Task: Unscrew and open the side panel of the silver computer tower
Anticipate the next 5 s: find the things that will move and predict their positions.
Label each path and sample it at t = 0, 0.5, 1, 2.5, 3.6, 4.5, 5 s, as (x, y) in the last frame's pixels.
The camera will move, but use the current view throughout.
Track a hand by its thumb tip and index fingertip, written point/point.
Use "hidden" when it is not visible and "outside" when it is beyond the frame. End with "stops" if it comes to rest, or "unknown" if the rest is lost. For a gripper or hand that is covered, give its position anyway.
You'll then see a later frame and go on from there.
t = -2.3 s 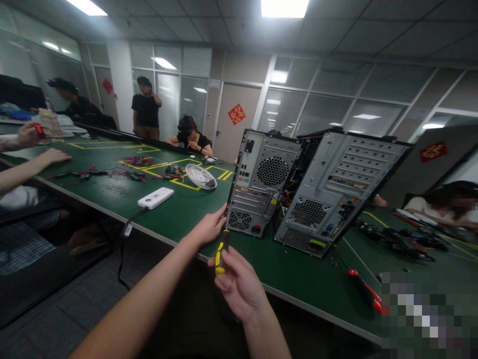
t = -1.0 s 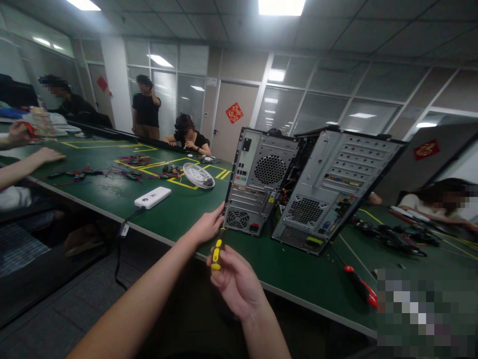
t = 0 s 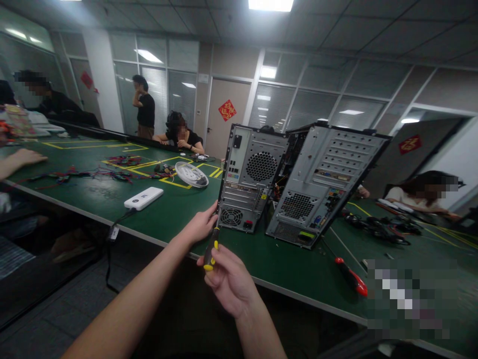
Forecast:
right hand: (212, 249)/(209, 251) (211, 249)/(211, 251) (215, 246)/(212, 250) (214, 246)/(213, 250) (217, 247)/(209, 249) (217, 245)/(218, 252) (218, 249)/(219, 255)

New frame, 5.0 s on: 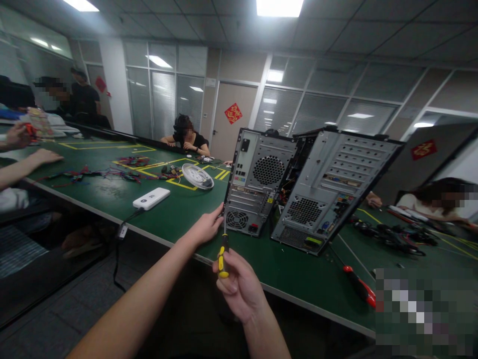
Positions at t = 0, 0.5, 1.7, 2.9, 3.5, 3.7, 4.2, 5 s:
yellow and black screwdriver: (224, 254) (271, 262) (328, 297) (261, 277) (258, 272) stops
left hand: (222, 218)/(224, 203) (227, 226)/(226, 220) (292, 258)/(291, 254) (218, 211)/(224, 210) stops
right hand: (223, 252)/(224, 258) (269, 262)/(267, 264) (332, 301)/(313, 291) (259, 284)/(262, 268) (255, 278)/(260, 264) stops

